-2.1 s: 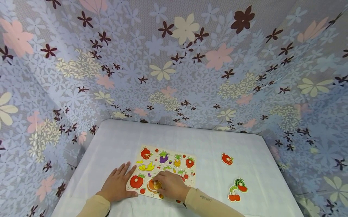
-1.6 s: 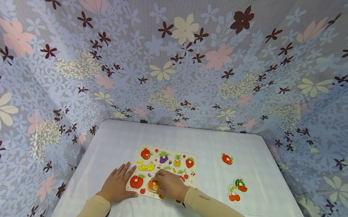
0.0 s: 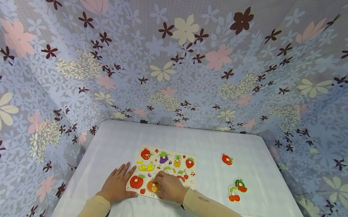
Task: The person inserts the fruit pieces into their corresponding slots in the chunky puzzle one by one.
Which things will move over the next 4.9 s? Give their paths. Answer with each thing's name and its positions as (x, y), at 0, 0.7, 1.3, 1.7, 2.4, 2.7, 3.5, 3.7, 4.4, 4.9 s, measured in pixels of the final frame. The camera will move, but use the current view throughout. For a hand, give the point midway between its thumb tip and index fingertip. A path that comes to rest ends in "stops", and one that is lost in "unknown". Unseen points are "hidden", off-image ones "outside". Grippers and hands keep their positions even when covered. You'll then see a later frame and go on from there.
cherry puzzle piece: (234, 195) (234, 195) (234, 195) (234, 195) (234, 195) (234, 195) (233, 195) (233, 195) (232, 195) (223, 191)
right hand: (159, 187) (161, 187) (171, 181) (187, 179) (223, 186) (232, 192) (234, 195) (234, 194) (233, 194) (225, 189)

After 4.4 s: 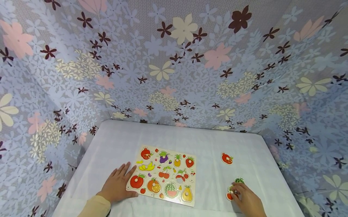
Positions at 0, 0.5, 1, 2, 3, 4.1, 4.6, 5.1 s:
cherry puzzle piece: (232, 193) (223, 190) (209, 182) (175, 174) (165, 173) stops
right hand: (233, 192) (225, 188) (210, 181) (179, 172) (170, 172) stops

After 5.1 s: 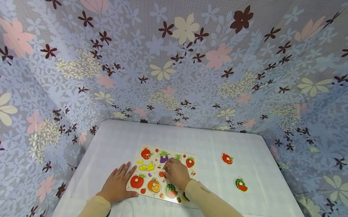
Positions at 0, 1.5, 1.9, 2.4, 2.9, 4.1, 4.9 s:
watermelon puzzle piece: (241, 184) (241, 184) (241, 184) (241, 184) (241, 184) (241, 184) (234, 181)
right hand: (168, 171) (181, 172) (192, 175) (214, 177) (236, 180) (243, 183) (237, 180)

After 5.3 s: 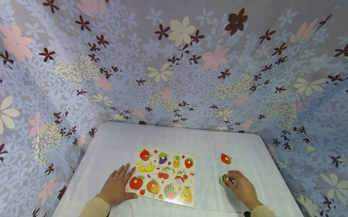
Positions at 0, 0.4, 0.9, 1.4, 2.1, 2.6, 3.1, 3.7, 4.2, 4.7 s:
watermelon puzzle piece: (227, 180) (217, 179) (198, 179) (182, 183) (172, 189) (170, 190) stops
right hand: (229, 179) (219, 178) (201, 179) (186, 182) (177, 186) (174, 189) stops

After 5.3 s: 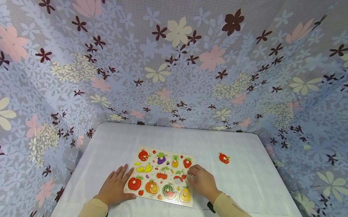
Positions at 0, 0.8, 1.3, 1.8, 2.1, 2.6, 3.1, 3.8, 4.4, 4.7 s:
red pomegranate puzzle piece: (224, 159) (224, 159) (223, 158) (223, 158) (223, 158) (223, 157) (223, 158) (219, 161) (209, 162) (200, 162)
right hand: (192, 176) (217, 162) (224, 159) (226, 159) (226, 158) (227, 158) (228, 158) (224, 160) (213, 161) (204, 161)

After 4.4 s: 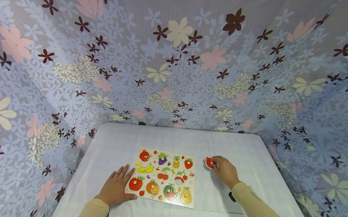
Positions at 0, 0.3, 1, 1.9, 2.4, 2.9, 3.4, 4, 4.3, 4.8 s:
red pomegranate puzzle piece: (210, 163) (202, 163) (175, 161) (154, 157) (148, 157) (147, 157) (148, 157) (148, 157) (146, 156) (145, 155)
right hand: (215, 162) (206, 162) (180, 160) (159, 156) (154, 155) (152, 155) (156, 157) (154, 157) stops

